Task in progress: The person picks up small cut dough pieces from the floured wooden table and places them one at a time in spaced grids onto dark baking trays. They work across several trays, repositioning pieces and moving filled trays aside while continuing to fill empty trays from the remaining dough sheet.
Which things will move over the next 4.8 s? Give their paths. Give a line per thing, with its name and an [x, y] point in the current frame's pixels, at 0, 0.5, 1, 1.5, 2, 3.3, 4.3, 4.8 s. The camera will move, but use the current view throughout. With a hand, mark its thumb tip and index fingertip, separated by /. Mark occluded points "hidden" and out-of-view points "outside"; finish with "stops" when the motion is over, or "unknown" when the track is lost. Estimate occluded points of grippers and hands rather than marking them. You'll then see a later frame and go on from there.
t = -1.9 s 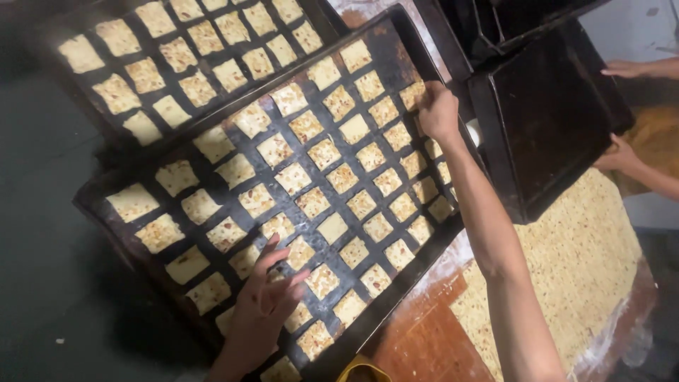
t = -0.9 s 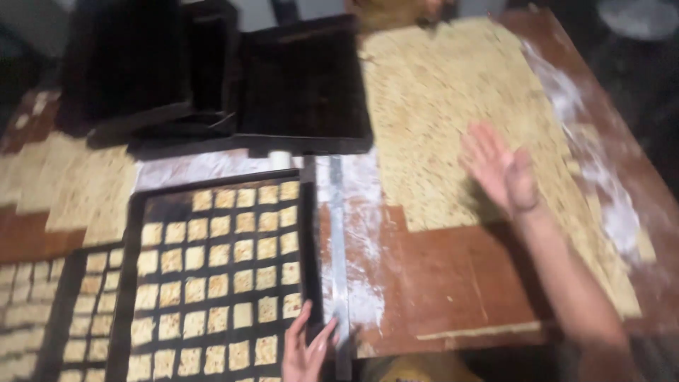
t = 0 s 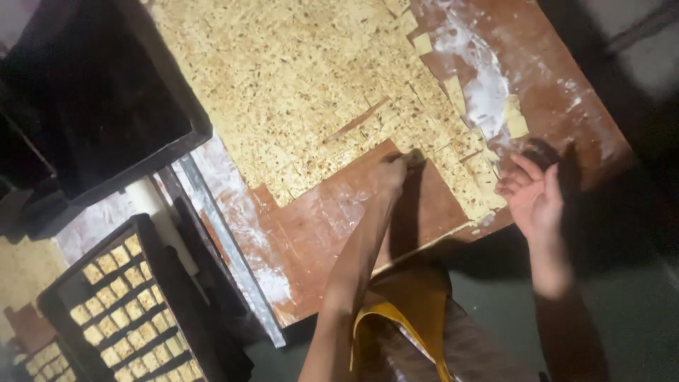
dark baking tray with grid of dough squares: [138, 324] [138, 324] [138, 324] [138, 324] [138, 324] [138, 324] [163, 345] [147, 346]
speckled dough square: hidden [404, 159] [392, 192] [249, 224] [85, 274] hidden [68, 286] [68, 286]
speckled dough square: [414, 155] [412, 177] [382, 202] [221, 323] outside [58, 299] [48, 301] [48, 301]
left hand: [407, 152]/[408, 153] [412, 171]/[409, 178] [383, 202]/[383, 203] [226, 325]/[225, 316] outside outside outside unknown
right hand: [557, 165]/[514, 155] [396, 158]/[386, 151] [394, 204]/[387, 190] [243, 241]/[236, 233] [78, 281]/[72, 277] [55, 291]/[55, 287] [146, 279]/[156, 258] [156, 289]/[179, 289]

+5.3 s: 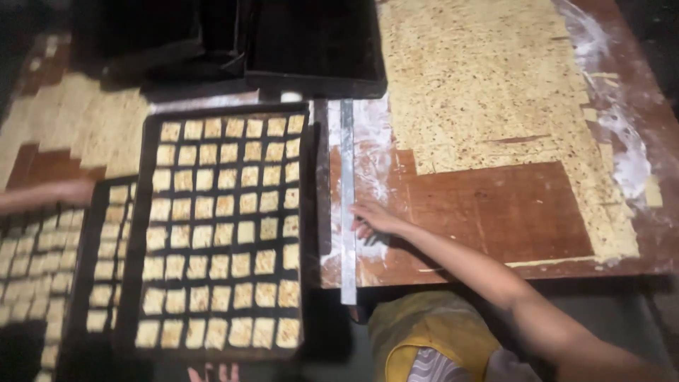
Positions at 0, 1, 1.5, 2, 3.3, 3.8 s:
dark baking tray with grid of dough squares: [221, 231] [221, 231] [221, 231] [221, 231] [255, 243] [249, 261]
left hand: [188, 367]/[201, 349] [319, 348]/[279, 356] [251, 347]/[233, 365] [248, 355]/[244, 343] [223, 368]/[216, 364] [220, 368]/[209, 359]
right hand: [351, 206]/[349, 210] [462, 242]/[458, 250] [353, 211]/[344, 212] unknown

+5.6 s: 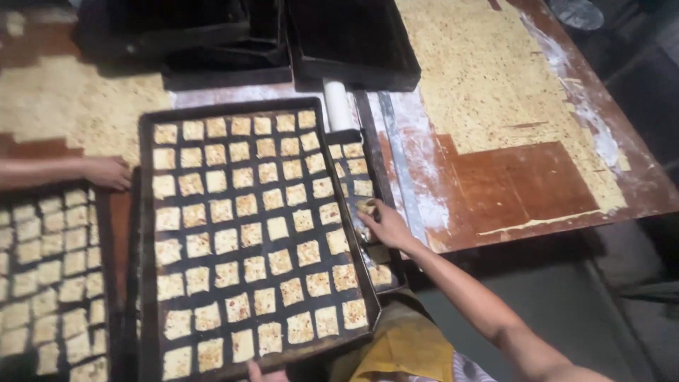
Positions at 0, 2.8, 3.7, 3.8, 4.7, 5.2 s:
dark baking tray with grid of dough squares: [249, 236] [128, 214] stops
dark baking tray filled with dough squares: [359, 207] [323, 142] stops
worn dark baking tray with rusty edges: [159, 21] hidden [201, 221] [204, 227] [235, 233] [260, 158]
right hand: [360, 217]/[368, 207] outside/[285, 11] [382, 148]/[350, 137] [392, 145]/[359, 134] [374, 68]/[325, 81] [376, 88]/[387, 94]

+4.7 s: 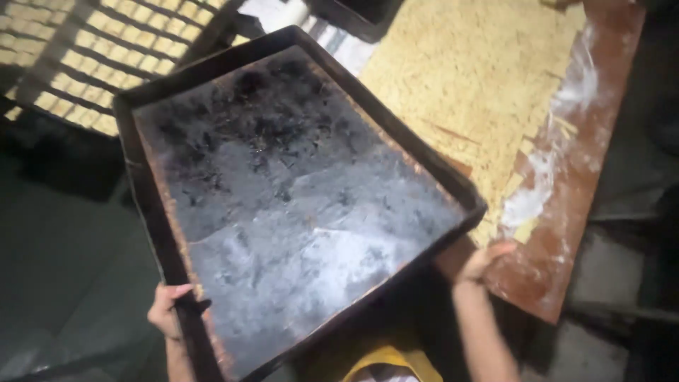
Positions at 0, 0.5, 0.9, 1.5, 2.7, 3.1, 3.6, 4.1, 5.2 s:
worn dark baking tray with rusty edges: [281, 202] [342, 182] [310, 150] [333, 149] stops
speckled dough square: hidden hidden hidden hidden hidden [573, 352] [522, 303] [437, 271] [206, 107]
speckled dough square: hidden hidden hidden hidden [534, 339] [543, 332] [420, 366] [304, 302] [116, 105]
left hand: [189, 288]/[190, 282] [247, 272]/[242, 246] [271, 230]/[262, 204] [269, 206]/[219, 176] [525, 338]/[507, 326] [532, 336]/[520, 334] [415, 368]/[407, 355] [310, 311]/[306, 293] [129, 124]/[137, 119]
right hand: [510, 244]/[462, 200] [492, 259]/[496, 277] [447, 181]/[447, 183] [475, 284]/[477, 273] outside [574, 359]/[569, 337] [514, 319]/[513, 321] [435, 277]/[435, 258] [198, 99]/[207, 93]

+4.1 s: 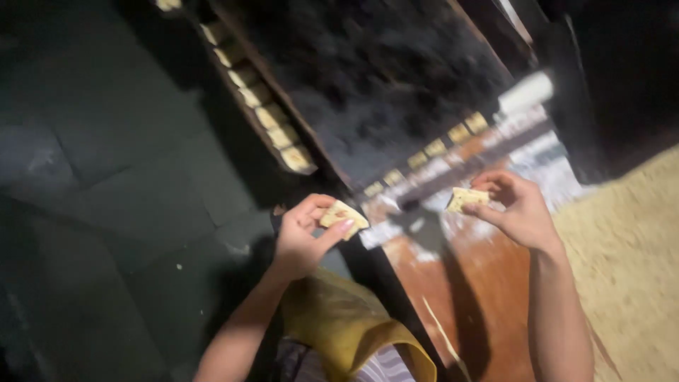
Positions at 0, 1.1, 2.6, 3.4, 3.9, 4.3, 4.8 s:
speckled dough square: [468, 199] outside outside stops
speckled dough square: [344, 219] [145, 0] outside outside stops
left hand: [344, 224]/[340, 207] outside outside [286, 196]/[310, 198] [397, 280]/[413, 275] [496, 299]/[493, 296] [555, 295]/[540, 290]
right hand: [467, 206]/[470, 187] outside outside [389, 234]/[420, 234] [422, 302]/[440, 299] [470, 349]/[478, 346] [558, 378]/[562, 371]

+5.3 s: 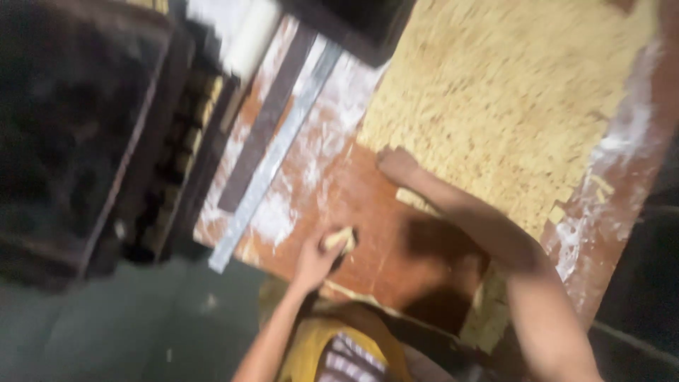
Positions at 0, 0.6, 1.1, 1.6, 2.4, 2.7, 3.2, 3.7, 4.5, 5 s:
speckled dough square: [384, 151] [234, 179] outside outside outside outside outside outside hidden hidden
speckled dough square: [339, 241] [163, 334] outside outside outside outside outside outside hidden hidden
left hand: [343, 242]/[341, 231] [175, 330]/[177, 316] outside outside outside outside outside outside [377, 248]/[376, 235] [407, 197]/[400, 191]
right hand: [385, 166]/[386, 164] [239, 191]/[233, 170] outside outside outside outside outside outside/[1, 316] [387, 339]/[388, 328] [529, 263]/[511, 222]

